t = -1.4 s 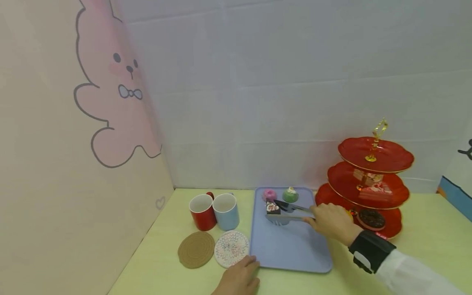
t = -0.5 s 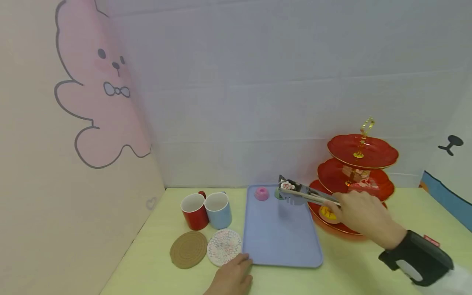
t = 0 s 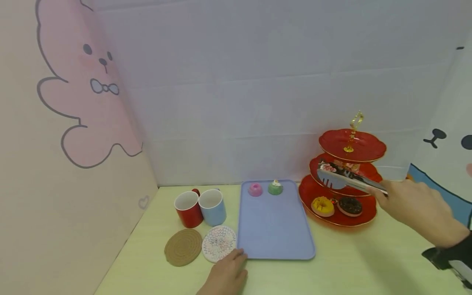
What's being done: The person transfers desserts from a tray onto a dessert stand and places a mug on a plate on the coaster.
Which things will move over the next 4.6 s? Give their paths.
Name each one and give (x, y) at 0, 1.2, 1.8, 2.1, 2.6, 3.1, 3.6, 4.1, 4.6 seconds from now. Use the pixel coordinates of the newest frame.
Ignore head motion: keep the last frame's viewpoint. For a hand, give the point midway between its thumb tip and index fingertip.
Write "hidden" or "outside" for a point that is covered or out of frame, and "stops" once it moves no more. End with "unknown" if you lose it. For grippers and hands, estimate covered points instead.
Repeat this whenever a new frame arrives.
metal serving tongs: (355, 181) (354, 177) (356, 178) (359, 179) (332, 202) (300, 201) (290, 195) (288, 194) (297, 193)
left hand: (247, 265) (247, 264) (247, 265) (246, 265) (246, 265) (246, 266) (250, 276) (250, 275) (247, 265)
right hand: (376, 197) (369, 192) (373, 192) (381, 195) (351, 216) (312, 214) (298, 206) (296, 202) (311, 205)

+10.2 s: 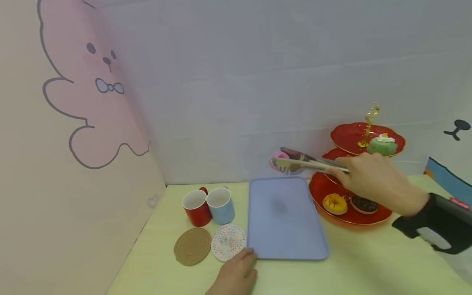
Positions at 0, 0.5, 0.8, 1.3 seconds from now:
metal serving tongs: (313, 164) (402, 140) (400, 139) hidden
pink donut cake: (280, 160) (354, 135) (356, 138) hidden
right hand: (333, 173) (437, 144) (431, 144) unknown

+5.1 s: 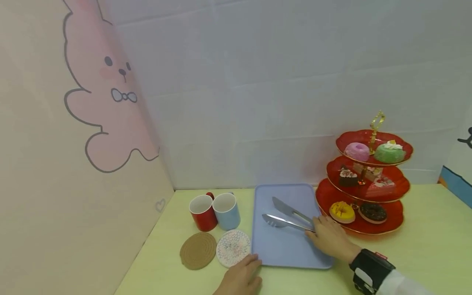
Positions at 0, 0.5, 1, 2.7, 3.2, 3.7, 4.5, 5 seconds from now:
metal serving tongs: (299, 220) (312, 224) stops
white speckled coaster: (233, 248) (233, 253) (250, 290) (413, 257) (415, 258) (417, 259) (440, 269) (440, 269)
light blue mug: (226, 211) (226, 211) (226, 211) (226, 211) (227, 209) (230, 203) (303, 236) (364, 243)
left hand: (261, 271) (238, 271) outside (258, 272) (228, 219) (230, 205) (303, 235) (333, 243)
right hand: (309, 231) (284, 258) outside (424, 265) unknown

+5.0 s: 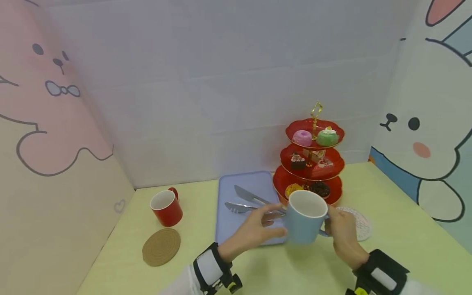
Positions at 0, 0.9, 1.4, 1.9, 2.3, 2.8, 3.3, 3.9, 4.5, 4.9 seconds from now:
light blue mug: (306, 216) (354, 211) (359, 209) stops
brown woven coaster: (161, 247) (161, 247) (161, 247) (167, 241) (180, 251) (248, 237) (322, 232) (322, 226) (317, 229) (317, 229)
red mug: (167, 207) (167, 207) (167, 207) (167, 207) (167, 207) (167, 207) (167, 207) (167, 207) (168, 207) (213, 208)
left hand: (282, 220) (248, 241) (191, 233) (172, 241) (173, 241) (234, 228) (253, 229) (186, 221) (166, 204) (213, 205)
right hand: (334, 215) (380, 215) (385, 210) (373, 191) (319, 214) (276, 236) (335, 232) (336, 234) (344, 224) (297, 197)

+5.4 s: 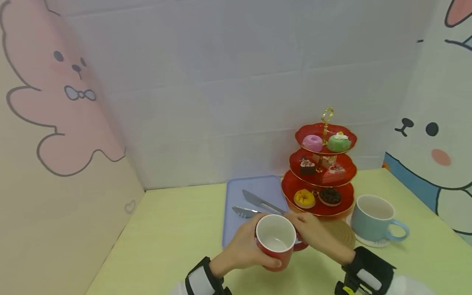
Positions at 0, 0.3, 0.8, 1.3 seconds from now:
red mug: (276, 242) (289, 247) (335, 220) (336, 224)
left hand: (279, 239) (290, 241) (266, 243) (256, 243)
right hand: (284, 224) (303, 237) (358, 224) (363, 227)

